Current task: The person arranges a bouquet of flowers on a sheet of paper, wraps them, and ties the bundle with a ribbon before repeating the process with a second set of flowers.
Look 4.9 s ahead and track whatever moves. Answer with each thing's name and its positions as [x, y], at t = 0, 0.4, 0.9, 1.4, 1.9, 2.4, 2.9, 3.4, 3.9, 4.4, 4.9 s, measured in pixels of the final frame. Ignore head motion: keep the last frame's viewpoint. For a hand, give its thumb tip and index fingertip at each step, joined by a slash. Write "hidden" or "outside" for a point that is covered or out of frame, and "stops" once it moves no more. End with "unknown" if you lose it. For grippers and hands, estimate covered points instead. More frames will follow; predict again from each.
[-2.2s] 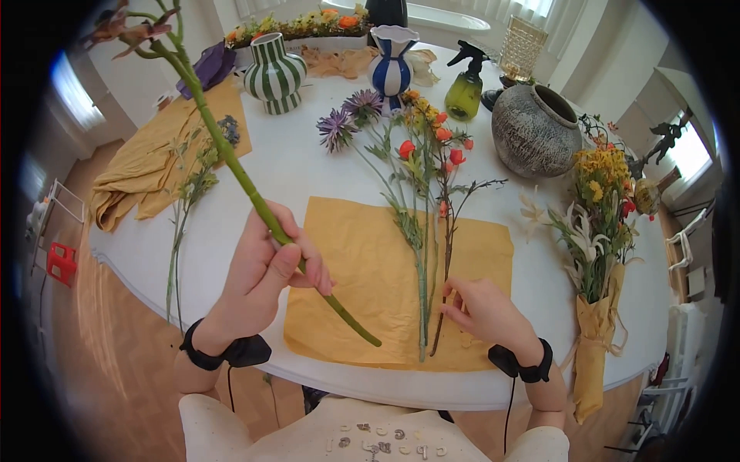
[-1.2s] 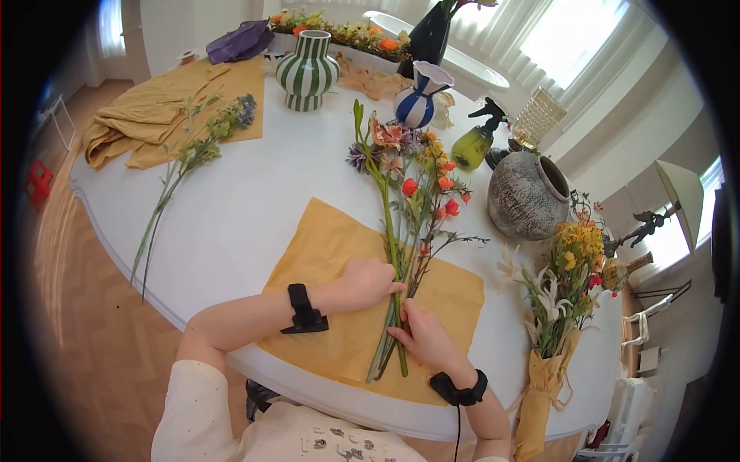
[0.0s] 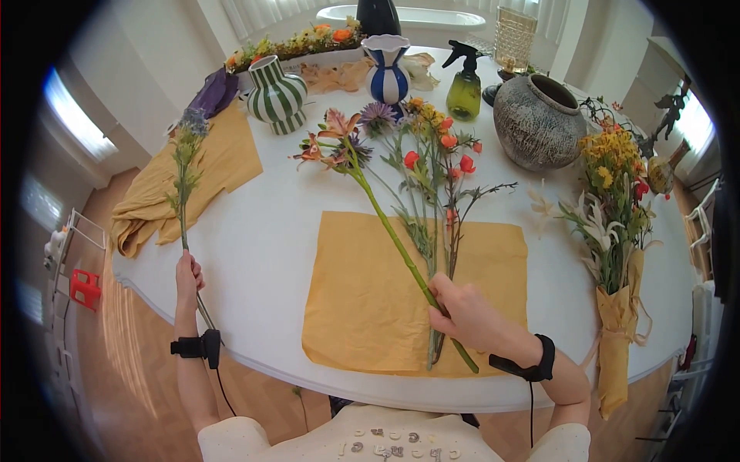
pink lily with thick green stem: [382, 217] [437, 201] [442, 209] [436, 208] [436, 208] [436, 208] [436, 208] [436, 208] [434, 122] stops
white flower stem: [183, 208] [213, 223] [179, 204] [215, 205] [249, 210] [419, 212] [438, 215] [437, 217] [428, 212] [432, 211] [434, 214]
blue flower stem with green leaves: [185, 191] [220, 206] [204, 188] [228, 192] [236, 203] [188, 220] [240, 165] [404, 198] [392, 177] [393, 173] [397, 170]
bouquet with purple and red flowers: [428, 196] [428, 196] [428, 196] [428, 196] [428, 196] [428, 196] [428, 196] [428, 196] [422, 193] [429, 192] [415, 188]
left hand: [188, 254]/[195, 263] [212, 258]/[209, 261] [194, 244]/[199, 253] [230, 252]/[230, 264] [235, 258]/[241, 265] [198, 267]/[206, 270] [298, 239]/[300, 238] [415, 258]/[411, 265] [414, 268]/[415, 270] [338, 246]/[330, 231] [325, 226]/[315, 203]
right hand: [431, 308]/[438, 296] [440, 295]/[449, 278] [431, 297]/[437, 275] [260, 300]/[268, 286] [251, 320]/[261, 306] [407, 328]/[415, 320] [439, 315]/[454, 304] [432, 315]/[447, 292] [419, 310]/[428, 287] [424, 311]/[432, 290] [488, 287]/[509, 256]

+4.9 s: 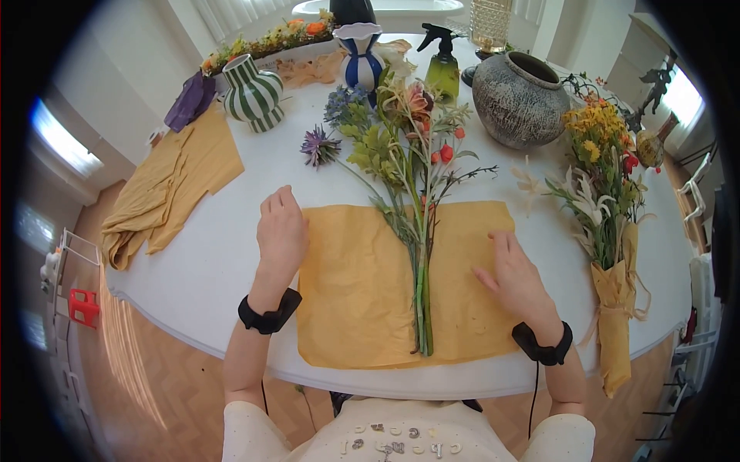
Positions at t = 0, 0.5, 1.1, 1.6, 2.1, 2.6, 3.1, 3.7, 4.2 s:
yellow wrapping paper sheet: [405, 284] [405, 284] [419, 285] [441, 283] [401, 294] [371, 271] [369, 270] [374, 292] [376, 295]
left hand: [307, 219]/[295, 197] [423, 305]/[437, 271] [418, 303]/[431, 266] [424, 308]/[436, 262] [421, 309]/[436, 285] [337, 223]/[319, 194] [389, 230]/[389, 217] [368, 224]/[347, 196] [373, 237]/[352, 227]
right hand: [477, 269]/[496, 236] [500, 270]/[496, 254] [449, 240]/[462, 217] [504, 269]/[507, 251] [376, 271]/[361, 248] [363, 309]/[358, 290] [373, 312]/[371, 299] [397, 307]/[393, 286] [391, 326]/[393, 308]

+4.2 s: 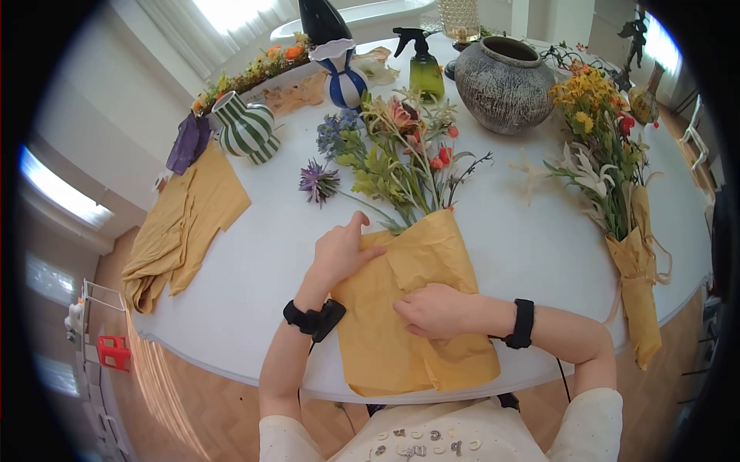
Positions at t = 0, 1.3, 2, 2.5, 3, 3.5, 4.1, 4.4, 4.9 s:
bouquet with purple and red flowers: [399, 167] [408, 166] [421, 161] [412, 154] [407, 148] [408, 143] [404, 154] [393, 159] [403, 146]
yellow wrapping paper sheet: [393, 306] [465, 302] [502, 275] [484, 282] [482, 275] [468, 278] [479, 284] [475, 294] [472, 294]
left hand: [383, 250]/[361, 243] [458, 238]/[450, 227] [424, 255]/[419, 255] [458, 252]/[475, 244] [450, 258]/[456, 237] [440, 257]/[459, 247] [451, 264]/[472, 253] [448, 274]/[475, 262] [474, 271]/[456, 235]
right hand: [413, 333]/[412, 316] [458, 337]/[440, 322] [513, 276]/[499, 261] [482, 291]/[465, 265] [487, 233]/[481, 242] [463, 205]/[455, 215] [487, 282]/[470, 283] [463, 304]/[459, 299] [454, 315]/[453, 293]

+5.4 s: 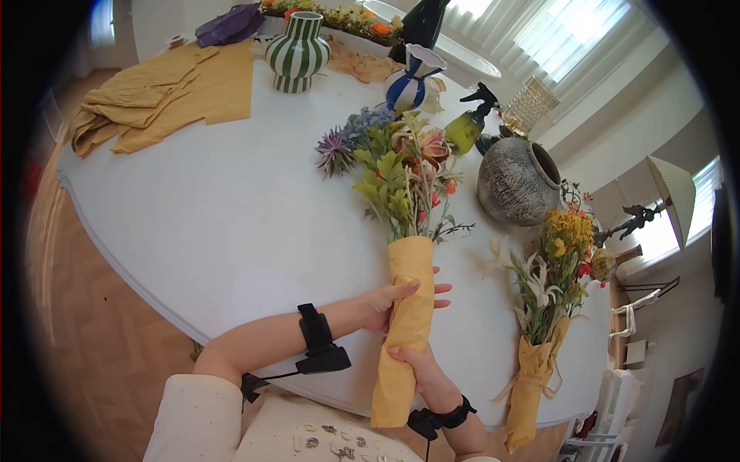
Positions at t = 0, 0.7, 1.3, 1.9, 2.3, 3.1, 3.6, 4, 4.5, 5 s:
bouquet with purple and red flowers: [402, 182] [362, 174] [386, 175] [385, 172] [387, 174] [388, 179] [389, 192] [394, 195] [387, 192] [387, 192]
yellow wrapping paper sheet: [407, 326] [402, 325] [388, 322] [388, 320] [387, 315] [391, 328] [384, 342] [375, 335] [367, 335] [367, 335]
tan ribbon: [558, 378] [558, 378] [558, 378] [558, 378] [564, 368] [428, 285] [343, 341] [400, 356] [367, 314] [436, 253]
left hand: [416, 281]/[437, 276] [386, 243]/[412, 245] [410, 311]/[413, 299] [412, 292]/[407, 299] [415, 294]/[406, 297] [410, 313]/[429, 304] [406, 329]/[404, 327] [376, 317]/[356, 321] [308, 295]/[282, 299] [419, 307]/[379, 311]
right hand: [396, 345]/[391, 326] [389, 358]/[382, 326] [417, 367]/[420, 333] [571, 365]/[575, 366] [567, 360]/[568, 357] [383, 343]/[370, 321] [381, 347]/[370, 334] [393, 338]/[392, 338] [463, 333]/[472, 345] [492, 242]/[471, 275]

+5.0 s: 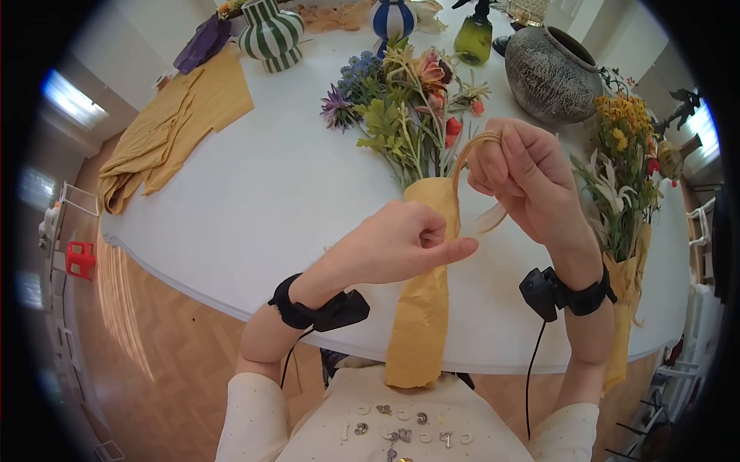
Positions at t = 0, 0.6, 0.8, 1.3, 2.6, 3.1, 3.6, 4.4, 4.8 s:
tan ribbon: [460, 167] [398, 216] [382, 218] [403, 226] [447, 241] [423, 244] [441, 224] [447, 242] [433, 234]
left hand: [463, 238]/[419, 254] [406, 192]/[407, 230] [355, 184]/[349, 219] [327, 203]/[309, 236] [400, 212]/[373, 226] [348, 225]/[312, 244] [432, 230]/[417, 226] [423, 241]/[433, 243] [425, 240]/[435, 236]
right hand: [510, 128]/[501, 182] [412, 256]/[413, 234] [434, 241]/[432, 252] [449, 228]/[448, 253] [464, 251]/[486, 252] [440, 250]/[441, 253] [432, 249]/[427, 242] [443, 275]/[439, 270] [448, 242]/[444, 234]

